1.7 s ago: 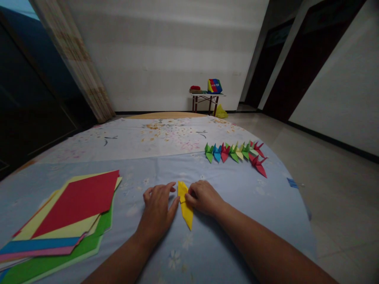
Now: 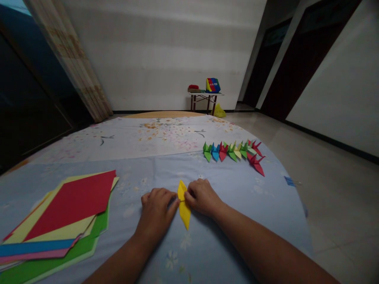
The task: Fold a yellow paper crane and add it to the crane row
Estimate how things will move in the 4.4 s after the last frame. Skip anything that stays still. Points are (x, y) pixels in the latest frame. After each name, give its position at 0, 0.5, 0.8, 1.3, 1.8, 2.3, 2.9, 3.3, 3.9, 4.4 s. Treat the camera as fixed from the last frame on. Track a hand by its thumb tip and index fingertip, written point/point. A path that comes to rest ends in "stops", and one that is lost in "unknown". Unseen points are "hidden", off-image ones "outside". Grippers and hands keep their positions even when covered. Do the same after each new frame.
left hand: (178, 203)/(179, 199) (180, 204)/(178, 200) (178, 203)/(180, 203) (178, 201)/(178, 203) (179, 199)/(177, 201) (179, 199)/(178, 193) (179, 200)/(182, 196) (181, 205)/(185, 197) (186, 217)/(189, 204) (186, 216)/(190, 205)
right hand: (187, 193)/(190, 197) (189, 197)/(190, 198) (189, 199)/(192, 202) (187, 198)/(191, 202) (185, 197)/(188, 196) (185, 197)/(184, 189) (184, 195)/(186, 191) (186, 193)/(185, 189) (185, 194)/(180, 189) (185, 194)/(182, 188)

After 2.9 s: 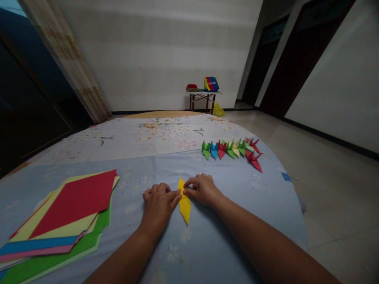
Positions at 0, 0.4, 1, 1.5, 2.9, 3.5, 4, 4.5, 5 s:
yellow folded paper crane: (184, 201) (185, 201) (184, 196) (183, 195) (184, 194) (184, 200) (183, 200) (179, 187) (177, 199)
left hand: (179, 196)/(181, 192) (181, 201)/(184, 193) (185, 213)/(188, 201) (185, 212)/(189, 201) (187, 213)/(190, 199) (177, 204)/(181, 197) (179, 203)/(182, 200) (177, 189)/(179, 188) (173, 186)/(168, 181)
right hand: (184, 192)/(185, 188) (185, 190)/(185, 187) (184, 190)/(180, 186) (184, 190)/(181, 186) (180, 184)/(183, 170) (182, 191)/(185, 177) (183, 194)/(189, 190) (180, 195)/(177, 183) (183, 198)/(175, 191)

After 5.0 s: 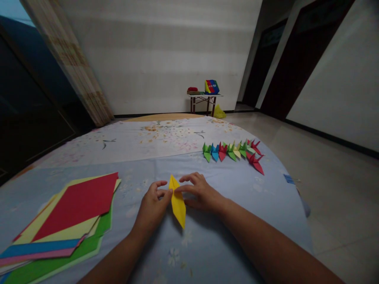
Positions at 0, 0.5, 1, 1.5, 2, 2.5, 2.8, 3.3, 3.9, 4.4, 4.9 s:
yellow folded paper crane: (178, 202) (184, 206) (183, 200) (181, 195) stops
left hand: (174, 189)/(169, 183) (178, 206)/(184, 202) (180, 211)/(183, 207) (179, 203)/(181, 204) (180, 201)/(180, 206) (180, 202)/(178, 207) (180, 202)/(178, 207) (180, 202)/(178, 206) (180, 204)/(182, 196) (178, 203)/(183, 196) (180, 206)/(185, 196)
right hand: (184, 201)/(176, 193) (187, 206)/(181, 203) (188, 202)/(184, 201) (187, 199)/(187, 200) (187, 199)/(187, 199) (185, 201)/(188, 201) (186, 201)/(188, 199) (187, 198)/(189, 200) (186, 200)/(184, 191) (185, 200)/(182, 193) (184, 192)/(182, 190)

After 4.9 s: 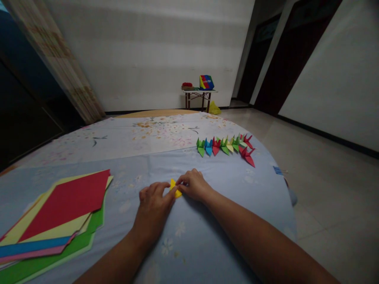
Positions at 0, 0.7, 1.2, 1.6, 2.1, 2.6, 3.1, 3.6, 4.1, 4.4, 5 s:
yellow folded paper crane: (175, 189) (174, 189) (174, 191) (175, 187) (177, 188) (176, 186) (176, 187) (175, 181) (174, 180) (173, 182) (171, 184)
left hand: (173, 200)/(179, 191) (186, 214)/(185, 198) (188, 221)/(184, 200) (187, 221)/(185, 198) (184, 218)/(183, 199) (168, 192)/(170, 188) (169, 196)/(171, 193) (170, 194)/(171, 187) (172, 189)/(169, 182) (175, 193)/(177, 190) (175, 193)/(177, 191)
right hand: (178, 187)/(176, 185) (178, 188)/(176, 186) (176, 188)/(170, 184) (176, 189)/(172, 185) (177, 187)/(174, 182) (182, 183)/(183, 182) (183, 197)/(181, 189) (183, 188)/(179, 187) (179, 188)/(180, 186) (179, 185)/(181, 183) (176, 187)/(176, 183)

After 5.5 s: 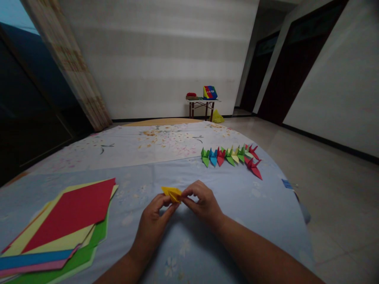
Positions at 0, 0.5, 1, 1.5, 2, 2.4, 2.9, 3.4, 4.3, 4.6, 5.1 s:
yellow folded paper crane: (173, 194) (171, 193) (174, 193) (178, 191) (180, 192) (178, 193) (177, 198) (180, 205) (183, 204) stops
left hand: (178, 204)/(179, 202) (178, 202)/(178, 204) (179, 204)/(178, 201) (176, 202)/(174, 197) (177, 204)/(179, 200) (175, 201)/(175, 192) (177, 202)/(178, 197) (179, 203)/(181, 198) (185, 223)/(189, 216) stops
right hand: (181, 198)/(181, 199) (177, 212)/(179, 201) (181, 199)/(181, 197) (181, 197)/(184, 196) (183, 199)/(183, 195) (180, 202)/(183, 197) (178, 208)/(182, 203) (179, 201)/(184, 199) (180, 201)/(186, 193) (177, 198)/(185, 192) (183, 186)/(187, 187)

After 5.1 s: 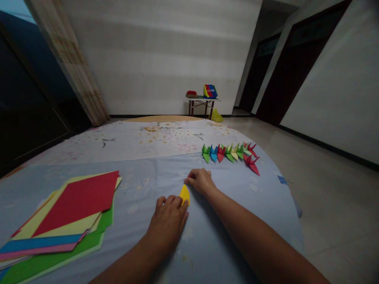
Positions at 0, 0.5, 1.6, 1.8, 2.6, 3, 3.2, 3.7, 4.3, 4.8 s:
left hand: (186, 212)/(191, 207) (186, 213)/(191, 207) (181, 217)/(189, 207) (180, 215)/(187, 209) (181, 206)/(185, 205) (182, 206)/(185, 205) (181, 205)/(182, 203) (181, 203)/(181, 188) (180, 204)/(182, 201) (181, 204)/(186, 201)
right hand: (184, 179)/(188, 180) (186, 184)/(192, 185) (187, 198)/(189, 191) (187, 198)/(190, 191) (185, 194)/(187, 193) (185, 196)/(186, 194) (185, 194)/(185, 194) (189, 200)/(186, 198) (190, 200)/(188, 198) (189, 200)/(185, 201)

